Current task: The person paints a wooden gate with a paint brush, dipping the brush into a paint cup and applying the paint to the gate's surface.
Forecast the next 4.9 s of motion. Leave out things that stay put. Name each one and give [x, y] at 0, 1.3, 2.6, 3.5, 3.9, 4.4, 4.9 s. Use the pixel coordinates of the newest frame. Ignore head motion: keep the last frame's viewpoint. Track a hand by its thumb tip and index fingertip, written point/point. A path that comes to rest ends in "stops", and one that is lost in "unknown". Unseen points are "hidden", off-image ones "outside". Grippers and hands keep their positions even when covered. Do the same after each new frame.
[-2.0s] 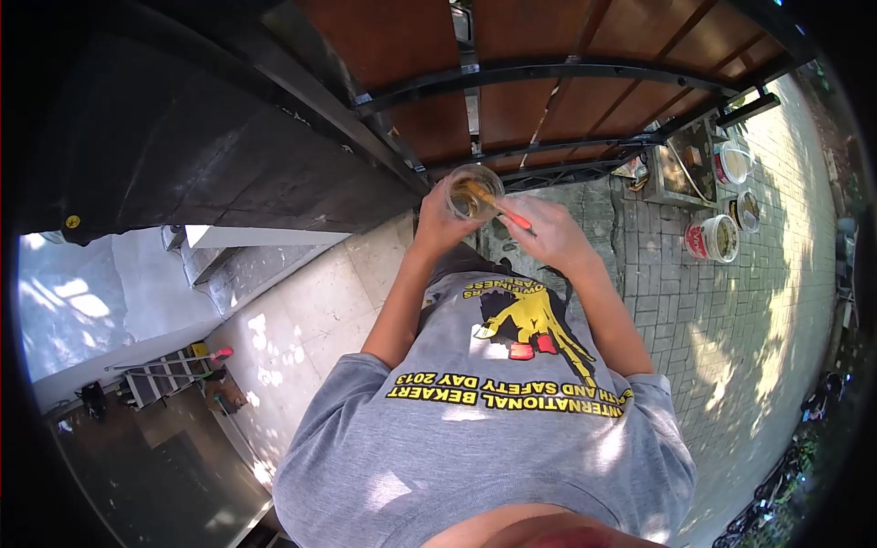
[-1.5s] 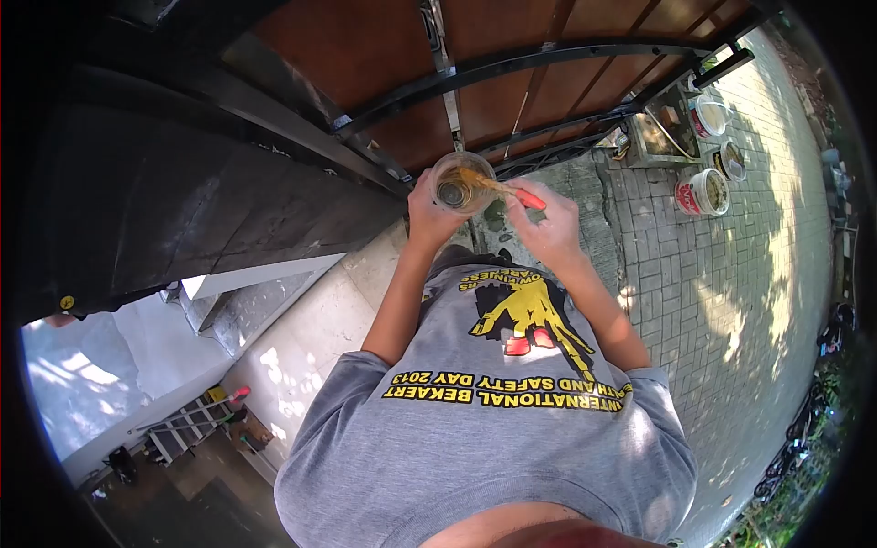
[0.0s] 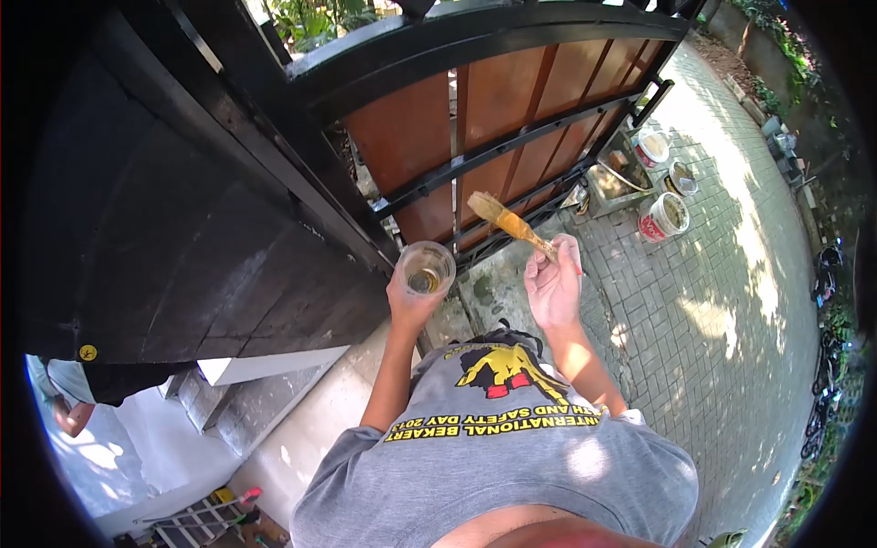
clear plastic cup: [426, 271] [410, 294] [407, 292] [404, 300] [414, 289] [414, 251] [446, 230]
wooden paint brush with red handle tip: [515, 226] [483, 129] [470, 158] [473, 154] [496, 170] [525, 152] [526, 156]
left hand: [448, 279]/[420, 254] [434, 303]/[406, 279] [429, 300]/[404, 277] [428, 309]/[402, 286] [438, 298]/[413, 275] [443, 258]/[414, 237] [477, 236]/[447, 213]
right hand: [563, 244]/[555, 240] [476, 159]/[481, 147] [461, 174]/[470, 173] [478, 166]/[479, 155] [496, 190]/[501, 172] [536, 179]/[536, 176] [537, 176]/[545, 182]

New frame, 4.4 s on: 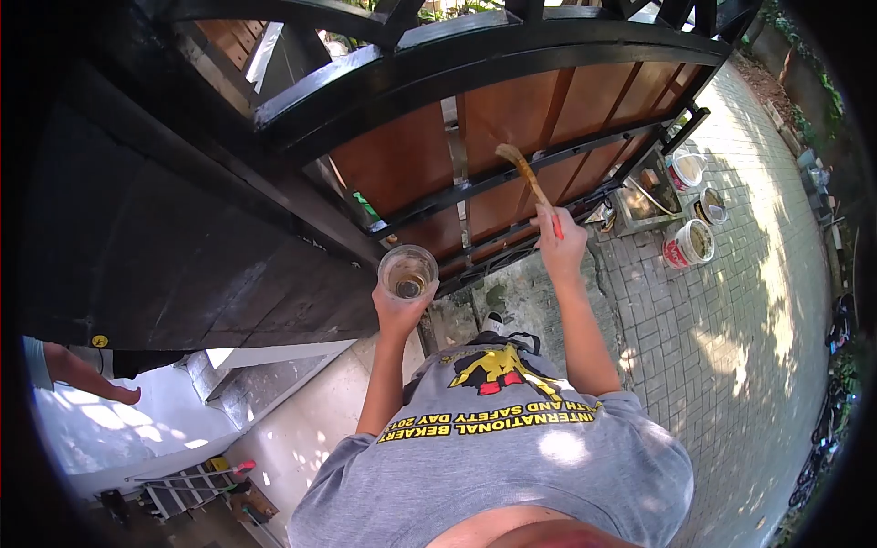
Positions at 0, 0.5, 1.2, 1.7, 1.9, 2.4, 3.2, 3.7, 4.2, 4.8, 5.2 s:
clear plastic cup: [407, 275] [440, 259] [454, 251] [465, 255] [465, 254] [473, 262] [480, 258] [474, 255] stops
wooden paint brush with red handle tip: [533, 182] [532, 189] [581, 167] [562, 179] [546, 188] [529, 202] [560, 178] [534, 190] [529, 195] [569, 178] [532, 187]
left hand: [435, 286]/[409, 261] [471, 268]/[443, 241] [482, 265]/[459, 234] [489, 270]/[469, 241] [490, 270]/[471, 241] [495, 276]/[479, 245] [500, 273]/[486, 242] [495, 268]/[477, 238] stops
right hand: [541, 213]/[542, 209] [540, 212]/[549, 218] [583, 190]/[582, 203] [565, 201]/[565, 212] [548, 208]/[553, 223] [535, 220]/[539, 233] [563, 193]/[566, 208] [540, 209]/[545, 218] [535, 215]/[545, 226] [562, 199]/[563, 209] [542, 210]/[541, 214]

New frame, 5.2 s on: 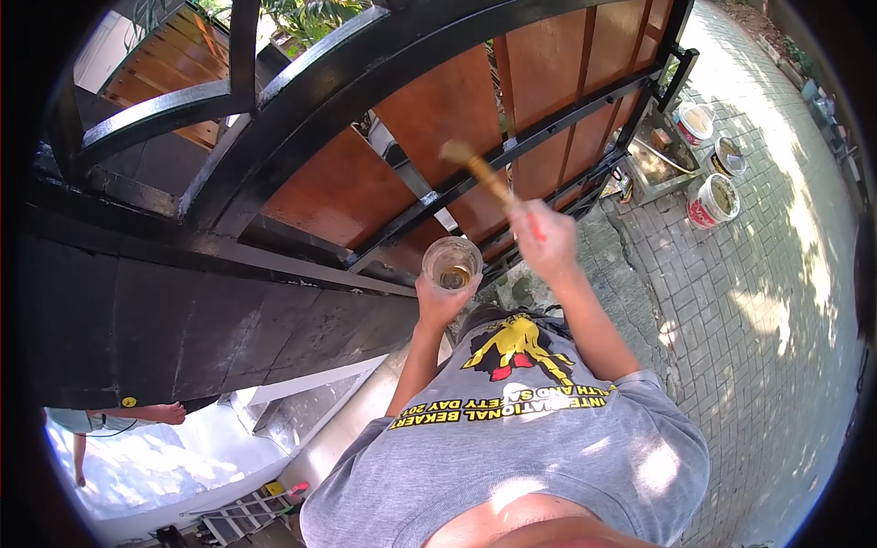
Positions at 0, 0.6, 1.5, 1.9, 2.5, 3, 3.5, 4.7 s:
wooden paint brush with red handle tip: [497, 186] [530, 163] [469, 201] [481, 194] [458, 204] [462, 199] [454, 198] [506, 146]
right hand: [513, 211]/[515, 215] [539, 189]/[539, 194] [487, 231]/[499, 229] [490, 223]/[508, 228] [481, 225]/[506, 228] [480, 225]/[503, 229] [478, 223]/[492, 224] [523, 174]/[524, 185]

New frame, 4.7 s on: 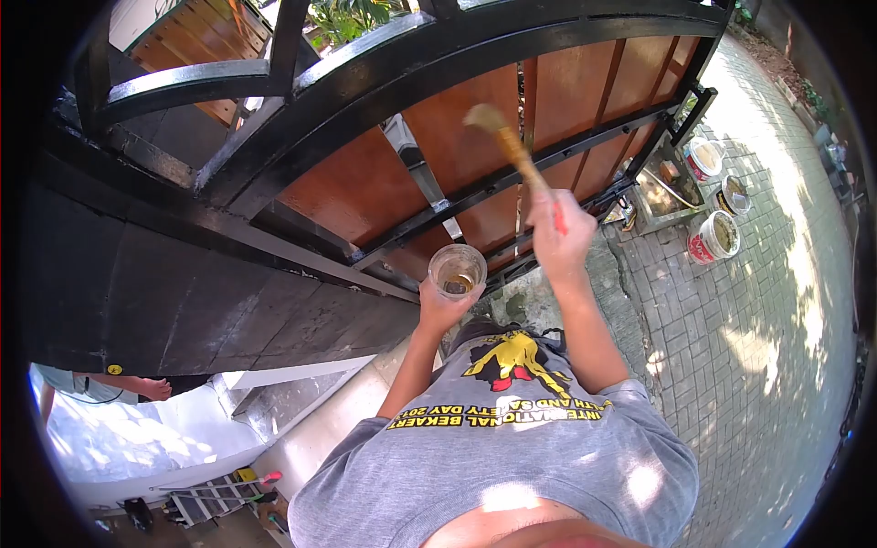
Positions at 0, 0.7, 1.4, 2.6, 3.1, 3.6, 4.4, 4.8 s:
clear plastic cup: [458, 274] [464, 274] [479, 275] [462, 280] [464, 278] [476, 273] [458, 278] [473, 275]
wooden paint brush with red handle tip: [523, 164] [514, 159] [471, 183] [563, 126] [547, 129] [556, 127] [621, 146] [607, 156]
left hand: [480, 287]/[460, 259] [487, 289]/[466, 259] [501, 290]/[483, 257] [481, 296]/[462, 263] [485, 291]/[466, 261] [493, 288]/[475, 258] [480, 294]/[463, 267] [491, 291]/[475, 261]
right hand: [537, 194]/[536, 204] [516, 193]/[526, 199] [490, 212]/[500, 213] [578, 152]/[558, 170] [573, 157]/[546, 173] [582, 154]/[552, 171] [623, 168]/[617, 184] [618, 175]/[613, 190]

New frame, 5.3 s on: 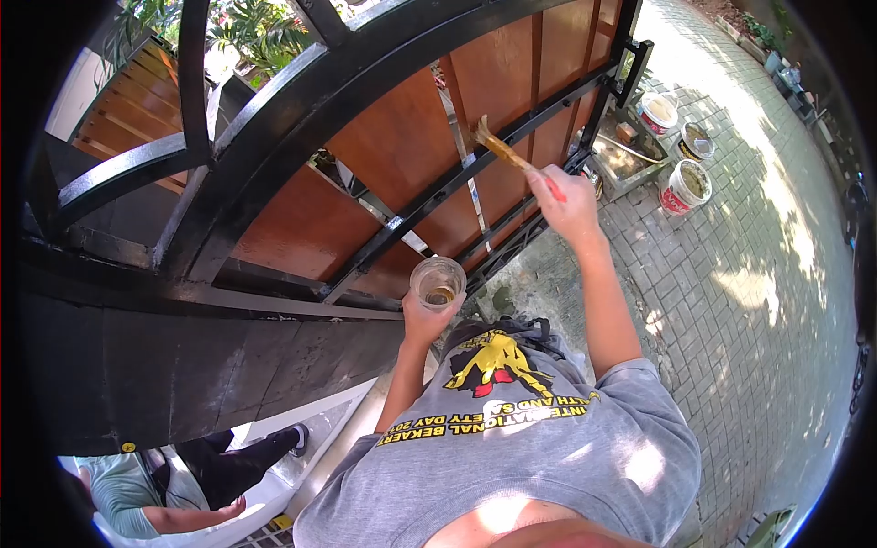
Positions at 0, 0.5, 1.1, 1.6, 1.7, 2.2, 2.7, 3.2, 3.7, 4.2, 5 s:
wooden paint brush with red handle tip: [517, 159] [512, 164] [523, 160] [533, 148] [510, 166] [530, 142] [539, 130] [560, 119] [519, 155] [571, 109] [535, 146]
right hand: [529, 174]/[541, 187] [524, 178]/[536, 189] [535, 171]/[546, 186] [545, 152]/[541, 183] [518, 167]/[515, 198] [539, 141]/[533, 176] [552, 130]/[546, 165] [577, 118]/[571, 149] [533, 148]/[532, 184] [588, 107]/[577, 138] [548, 148]/[550, 178]

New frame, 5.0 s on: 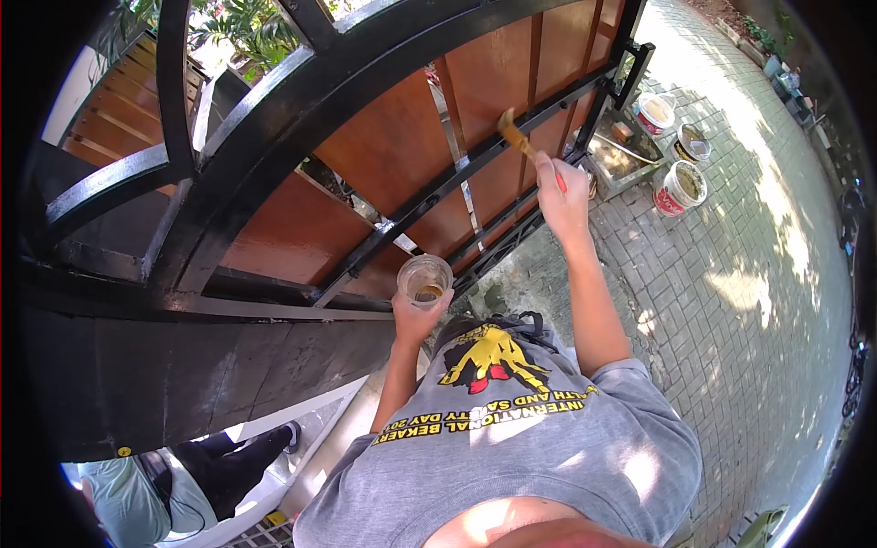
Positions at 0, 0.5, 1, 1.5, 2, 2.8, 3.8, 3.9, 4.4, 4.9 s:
wooden paint brush with red handle tip: [530, 151] [564, 125] [532, 147] [535, 151] [550, 134] [567, 126] [535, 136] [550, 125] [551, 123] [559, 121]
right hand: [543, 154]/[545, 184] [586, 135]/[577, 160] [546, 162]/[546, 189] [538, 169]/[544, 186] [557, 148]/[564, 165] [570, 141]/[576, 159] [551, 151]/[558, 166] [562, 139]/[570, 158] stops

